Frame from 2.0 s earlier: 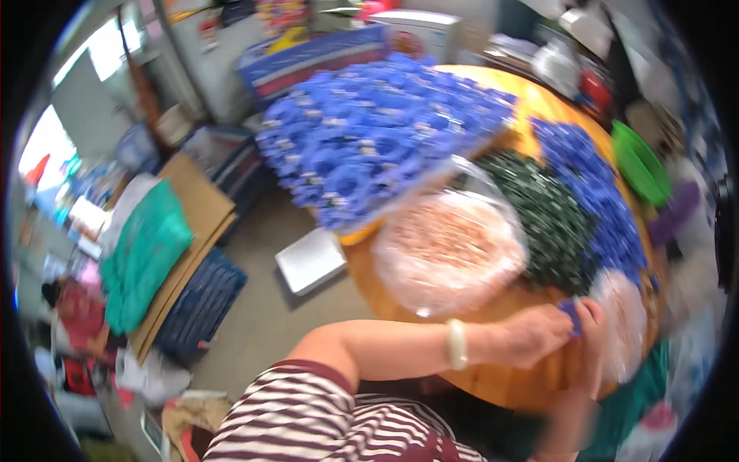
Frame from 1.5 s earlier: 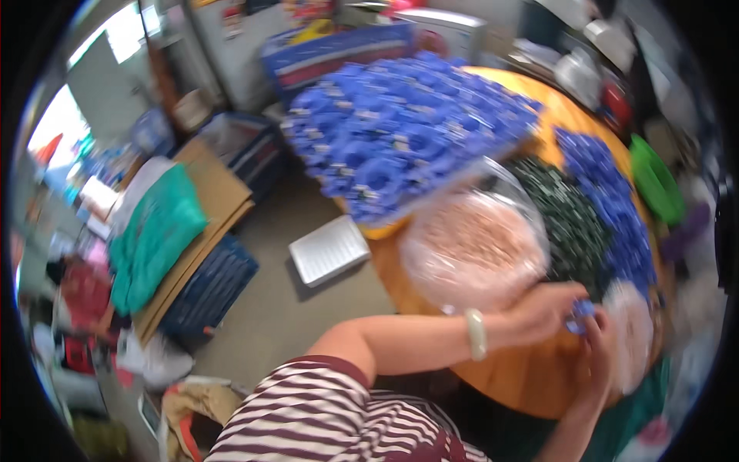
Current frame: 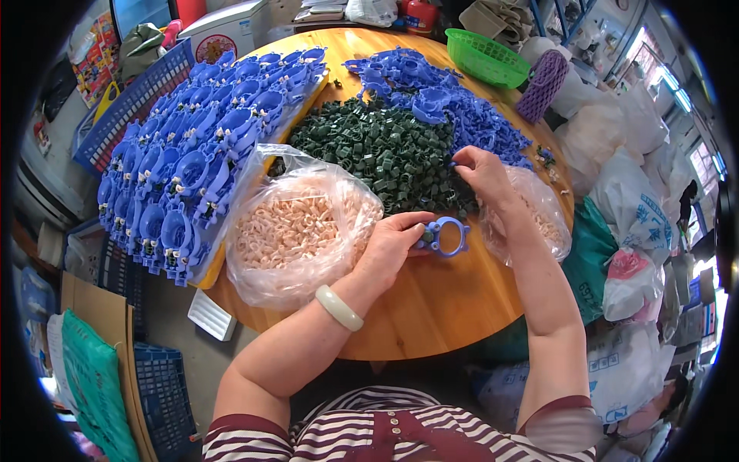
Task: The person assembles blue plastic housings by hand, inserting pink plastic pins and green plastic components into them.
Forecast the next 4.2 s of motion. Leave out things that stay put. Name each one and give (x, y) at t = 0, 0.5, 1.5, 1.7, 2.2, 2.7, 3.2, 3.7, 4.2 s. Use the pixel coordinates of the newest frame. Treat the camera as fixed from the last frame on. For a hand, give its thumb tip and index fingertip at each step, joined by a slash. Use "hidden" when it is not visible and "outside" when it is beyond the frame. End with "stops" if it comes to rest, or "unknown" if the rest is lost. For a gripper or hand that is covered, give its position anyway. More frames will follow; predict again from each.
blue plastic ring housing: (443, 237) (441, 236) (439, 218) (441, 219) (442, 225) (449, 239) (449, 242) (446, 248) (445, 252)
small blue plastic clip: (455, 163) (472, 191) (464, 225) (466, 227) (476, 235) (450, 224) (448, 226) (444, 231) (437, 237)
left hand: (423, 224)/(433, 217) (417, 221)/(428, 215) (409, 208)/(420, 200) (410, 208)/(421, 200) (417, 215)/(427, 206) (424, 223)/(433, 216) (425, 225)/(436, 221) stops
right hand: (457, 167)/(456, 158) (483, 198)/(477, 189) (467, 249)/(460, 239) (467, 248)/(464, 242) (486, 227)/(477, 220) (460, 211)/(453, 207) (456, 212)/(448, 210) (453, 223)/(447, 217) (450, 236)/(443, 228)

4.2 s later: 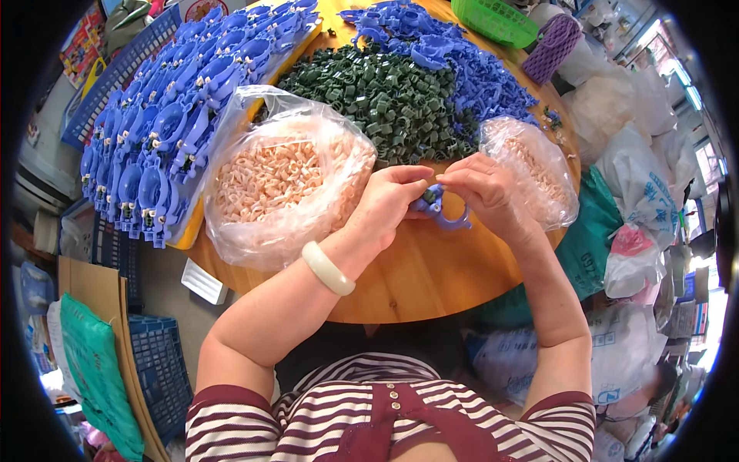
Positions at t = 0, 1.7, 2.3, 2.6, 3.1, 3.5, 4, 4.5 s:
blue plastic ring housing: (445, 206) (440, 181) stops
small blue plastic clip: (436, 189) (437, 162) (441, 168) (441, 168) (442, 168) (442, 169) hidden hidden
small blue plastic clip: hidden (476, 197) (456, 199) (441, 195) (438, 194) (436, 195) (432, 201) (435, 203)
left hand: (425, 178)/(431, 174) (411, 165)/(419, 158) (416, 169)/(423, 162) (417, 168)/(423, 160) (418, 169)/(421, 160) stops
right hand: (451, 189)/(443, 180) (486, 208)/(485, 198) (474, 207)/(470, 185) (457, 206)/(452, 190) (452, 205)/(451, 191) (448, 207)/(451, 195) (445, 210)/(444, 199) (442, 212)/(444, 200)

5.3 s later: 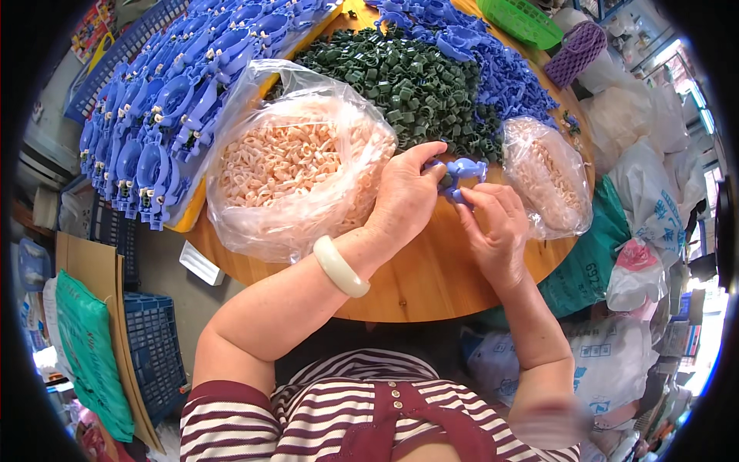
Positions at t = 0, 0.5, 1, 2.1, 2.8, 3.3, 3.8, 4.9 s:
blue plastic ring housing: (462, 174) (479, 182) (487, 183) (162, 24) (148, 36) hidden hidden hidden
small blue plastic clip: (456, 196) (465, 204) (479, 202) hidden hidden hidden hidden hidden
left hand: (439, 165)/(443, 147) (452, 171)/(474, 149) (452, 190)/(480, 161) (162, 38)/(152, 24) (178, 47)/(166, 28) (461, 195)/(496, 160) (474, 185)/(485, 135) (457, 178)/(465, 146)
right hand: (464, 206)/(469, 193) (509, 179)/(498, 165) (504, 211)/(506, 199) (511, 189)/(510, 178) (504, 194)/(502, 187) (517, 191)/(518, 176) (491, 225)/(487, 214) (474, 234)/(468, 209)

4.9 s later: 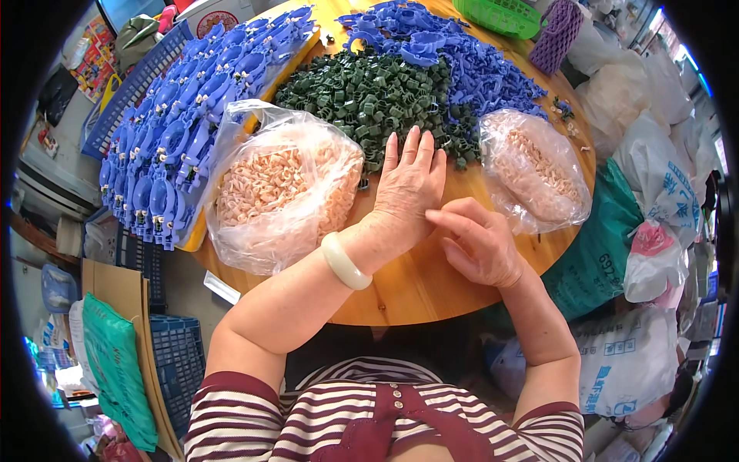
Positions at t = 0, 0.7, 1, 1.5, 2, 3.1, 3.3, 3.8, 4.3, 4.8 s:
blue plastic ring housing: (423, 49) (423, 49) (423, 49) (423, 49) (427, 50) (414, 107) (411, 109) (431, 130) (446, 142) (455, 144)
dark green plastic component: hidden hidden hidden hidden hidden hidden hidden (474, 163) (476, 167) (457, 175)
left hand: (434, 182)/(438, 149) (441, 210)/(432, 210) (436, 213)/(429, 213) (420, 207)/(417, 209) (446, 191)/(427, 191) (404, 112)/(415, 105) (401, 111)/(409, 102) (421, 127)/(431, 121) (440, 145)/(448, 134) (439, 150)/(454, 134)
right hand: (451, 235)/(434, 210) (464, 228)/(452, 201) (458, 230)/(446, 198) (441, 236)/(425, 210) (455, 59)/(427, 41) (484, 148)/(479, 132) (471, 170)/(469, 158) (480, 161)/(472, 155) (485, 168)/(473, 156) (467, 174)/(459, 159)

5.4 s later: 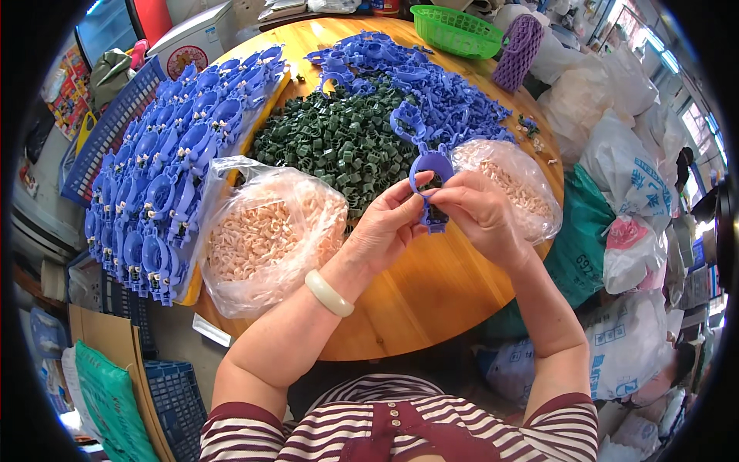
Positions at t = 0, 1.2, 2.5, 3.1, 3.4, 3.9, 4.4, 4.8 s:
blue plastic ring housing: (432, 185) (438, 187) (424, 195) (419, 192) (422, 221) (427, 185) stops
pink plastic pin: hidden hidden hidden hidden (371, 189) (454, 189) (446, 192) (459, 189)
left hand: (419, 194)/(427, 174) (423, 197)/(440, 178) (436, 180)/(443, 183) (428, 190)/(436, 188) (406, 181)/(420, 171) (409, 184)/(427, 175) (411, 186)/(425, 174) (417, 190)/(428, 171)
right hand: (445, 209)/(435, 200) (437, 240)/(440, 213) (268, 255)/(266, 252) (289, 217)/(277, 209) (376, 191)/(372, 177) (460, 190)/(456, 190) (451, 193)/(446, 188) (468, 192)/(461, 181)

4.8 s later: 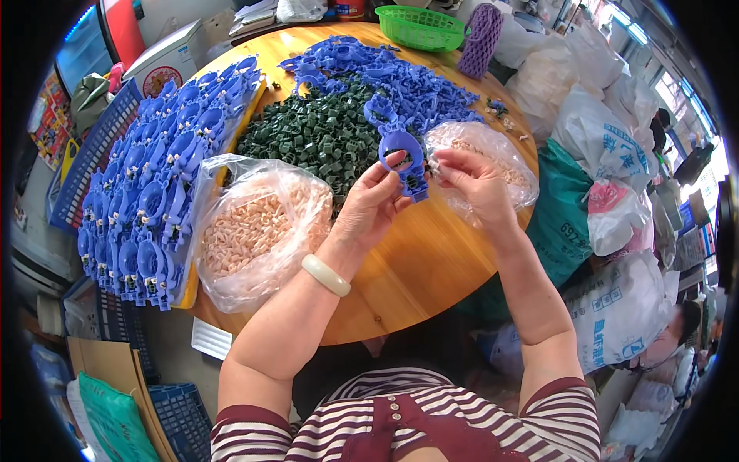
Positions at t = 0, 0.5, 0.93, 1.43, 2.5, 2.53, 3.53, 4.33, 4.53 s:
blue plastic ring housing: (403, 162) (414, 169) (416, 171) (419, 172) (411, 169) (406, 168) (400, 167) (403, 164) (410, 166)
dark green plastic component: (416, 181) (419, 186) (421, 190) (425, 195) (426, 192) (421, 191) (413, 189) (417, 186) (426, 191)
pink plastic pin: (433, 165) (421, 179) (421, 183) (424, 195) (420, 192) (414, 192) (405, 185) (408, 181) (415, 188)
pink plastic pin: hidden hidden hidden hidden hidden hidden hidden (445, 193) (451, 168)
left hand: (394, 171)/(403, 153) (413, 194)/(412, 155) (422, 203)/(417, 156) (423, 201)/(413, 153) (414, 195)/(410, 158) (410, 192)/(408, 158) (398, 181)/(402, 160) (401, 180)/(403, 155) (409, 188)/(411, 156)
right hand: (442, 167)/(435, 158) (434, 187)/(425, 172) (432, 192)/(423, 175) (438, 200)/(438, 192) (450, 183)/(448, 179) (455, 176)/(450, 173) (487, 168)/(478, 159) (449, 196)/(449, 190) (455, 175)/(457, 167)

